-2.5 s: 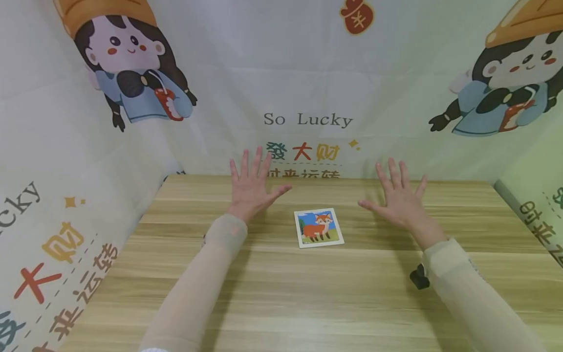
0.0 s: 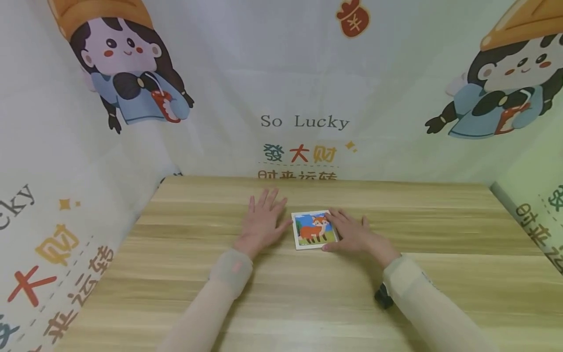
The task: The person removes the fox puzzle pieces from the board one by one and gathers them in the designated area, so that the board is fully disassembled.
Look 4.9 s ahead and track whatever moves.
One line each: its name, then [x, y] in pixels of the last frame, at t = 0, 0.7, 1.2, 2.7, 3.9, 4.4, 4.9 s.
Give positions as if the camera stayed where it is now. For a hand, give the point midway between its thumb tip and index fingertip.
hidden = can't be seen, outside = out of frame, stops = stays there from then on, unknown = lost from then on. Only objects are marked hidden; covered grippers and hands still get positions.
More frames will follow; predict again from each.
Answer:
left hand: [282, 206] [291, 224] [290, 222] [291, 219] stops
right hand: [314, 225] [314, 225] [314, 225] [299, 228] stops

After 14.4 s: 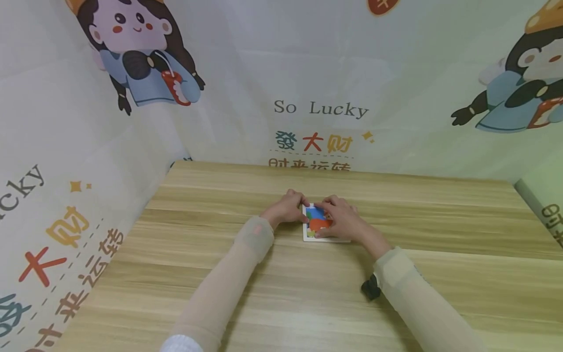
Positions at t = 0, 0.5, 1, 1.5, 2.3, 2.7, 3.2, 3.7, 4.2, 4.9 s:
blue sky and green treetop corner puzzle piece: [311, 212] [312, 211] [316, 209] [282, 201] [262, 200] stops
left hand: [300, 211] [300, 210] [302, 201] [275, 193] [254, 194] [255, 193] [270, 190] [302, 202] [307, 208] [308, 207]
right hand: [305, 216] [305, 215] [310, 216] [312, 221] [315, 220] [315, 220] [315, 219] [316, 220] [317, 220] [318, 225]

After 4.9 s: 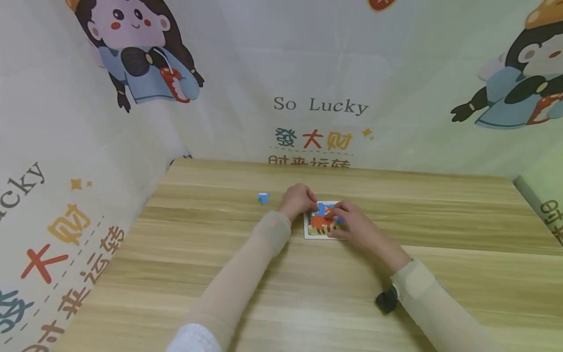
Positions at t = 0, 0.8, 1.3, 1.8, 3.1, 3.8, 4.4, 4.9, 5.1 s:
blue sky puzzle piece with orange fox ear: [322, 208] [303, 197] [284, 196] stops
fox face corner puzzle piece: hidden [333, 209] [333, 209] [333, 209] [333, 209] [337, 205] [331, 200] [310, 186] [305, 186]
left hand: [308, 204] [288, 192] [271, 192] [270, 189] [319, 198] [327, 202] [319, 194] [300, 182] [295, 180]

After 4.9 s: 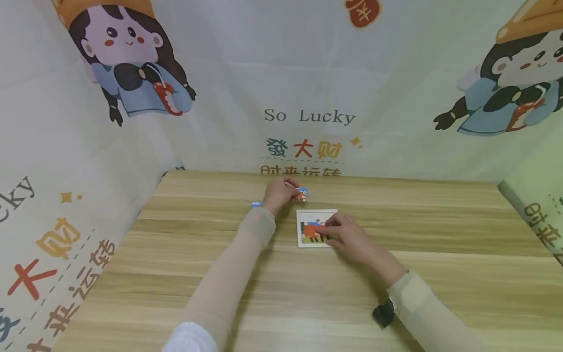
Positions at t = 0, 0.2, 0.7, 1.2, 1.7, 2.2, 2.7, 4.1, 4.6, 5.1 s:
orange fox body and dark green puzzle piece: [307, 230] [307, 230] [307, 230] [307, 230] [307, 230] [307, 230] [307, 230] [313, 218] [286, 209] [243, 212]
left hand: [292, 190] [288, 188] [284, 191] [282, 193] [295, 210] [294, 223] [297, 226] [298, 217] [276, 206] [240, 207]

